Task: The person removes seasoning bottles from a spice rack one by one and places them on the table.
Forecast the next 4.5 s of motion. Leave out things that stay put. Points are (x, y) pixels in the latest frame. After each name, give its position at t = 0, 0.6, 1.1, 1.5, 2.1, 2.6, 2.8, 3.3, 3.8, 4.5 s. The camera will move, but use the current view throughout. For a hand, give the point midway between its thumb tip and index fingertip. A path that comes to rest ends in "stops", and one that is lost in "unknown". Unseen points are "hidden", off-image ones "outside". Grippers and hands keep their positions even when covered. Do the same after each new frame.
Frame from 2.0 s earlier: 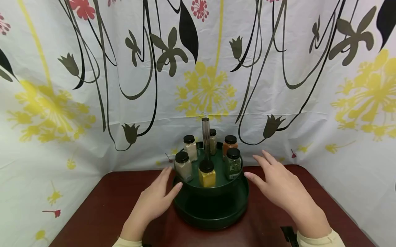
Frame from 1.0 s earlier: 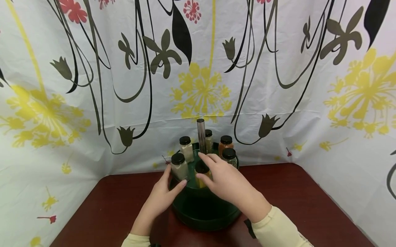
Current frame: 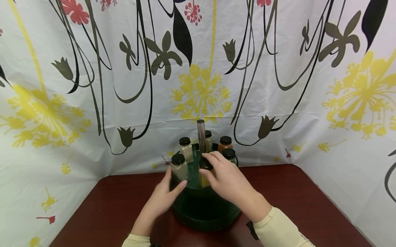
yellow spice jar: (205, 174) (212, 176) (234, 212) (251, 231) (260, 241) (263, 240) (264, 241) (261, 240) (259, 244) outside
right hand: (204, 163) (213, 164) (231, 199) (247, 222) (257, 237) (262, 236) (263, 237) (261, 236) (253, 228) (220, 174)

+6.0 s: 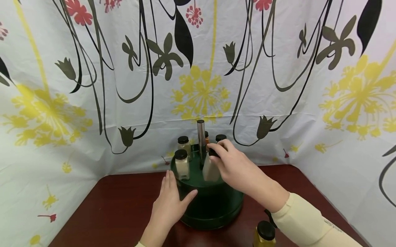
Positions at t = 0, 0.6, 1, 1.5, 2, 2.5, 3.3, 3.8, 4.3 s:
gray pepper jar: (212, 166) (225, 202) (235, 227) (240, 237) (241, 237) stops
white spice jar: (182, 165) (182, 165) (182, 165) (182, 165) (182, 165) (182, 165) (182, 165) (182, 165) (209, 172)
left hand: (187, 180) (187, 179) (187, 179) (188, 180) (189, 182) (194, 186) (207, 193) (210, 195) (212, 197)
right hand: (212, 153) (220, 182) (228, 212) (236, 229) (240, 234) (235, 223) (229, 187) (242, 169) (212, 161)

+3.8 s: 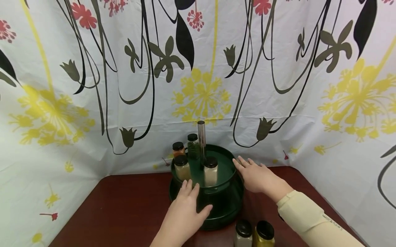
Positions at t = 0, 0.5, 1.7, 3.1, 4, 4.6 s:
white spice jar: (210, 172) (208, 171) (210, 167) (221, 233) stops
left hand: (209, 195) (212, 197) (206, 195) (177, 173) (180, 176) (195, 188)
right hand: (242, 170) (212, 161) (214, 159) (220, 229) (214, 211) (214, 196)

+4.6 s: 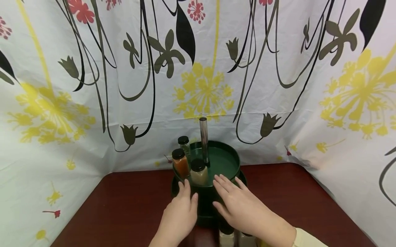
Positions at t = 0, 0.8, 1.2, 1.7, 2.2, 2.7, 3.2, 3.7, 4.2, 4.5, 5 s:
tan spice jar: (199, 173) (199, 173) (199, 173) (222, 170) (223, 169) (221, 177) (204, 218) (207, 229) (205, 236) (206, 236) (207, 233)
left hand: (197, 187) (186, 181) (189, 182) (189, 181) (189, 182) (190, 183) (189, 183) (189, 183) (188, 182) (188, 183) (192, 185)
right hand: (216, 194) (237, 182) (239, 172) (222, 162) (222, 158) (219, 166) (204, 209) (202, 218) (201, 228) (202, 228) (210, 204)

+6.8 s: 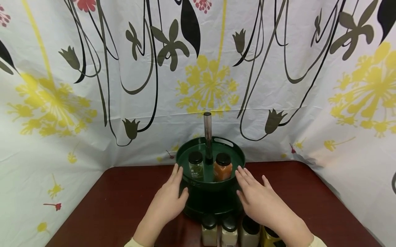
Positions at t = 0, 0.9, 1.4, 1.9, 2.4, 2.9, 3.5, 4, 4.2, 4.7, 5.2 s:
orange spice jar: (223, 167) (220, 169) (221, 169) (222, 170) (224, 168) (222, 171) (212, 181) (202, 189) (199, 192) (190, 204) (187, 216)
right hand: (239, 182) (223, 163) (224, 165) (226, 162) (229, 159) (230, 161) (219, 171) (211, 178) (206, 182) (194, 193) (184, 206)

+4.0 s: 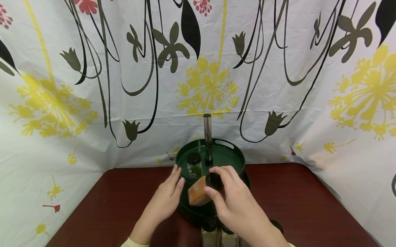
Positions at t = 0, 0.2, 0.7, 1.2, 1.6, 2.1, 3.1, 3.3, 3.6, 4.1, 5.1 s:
orange spice jar: (202, 190) (199, 194) (190, 206) (186, 217) (184, 225) (185, 230) (190, 233) stops
right hand: (210, 180) (206, 183) (193, 194) (184, 207) (182, 215) (184, 223) (194, 204) (206, 191) (214, 177) (197, 162) (196, 157)

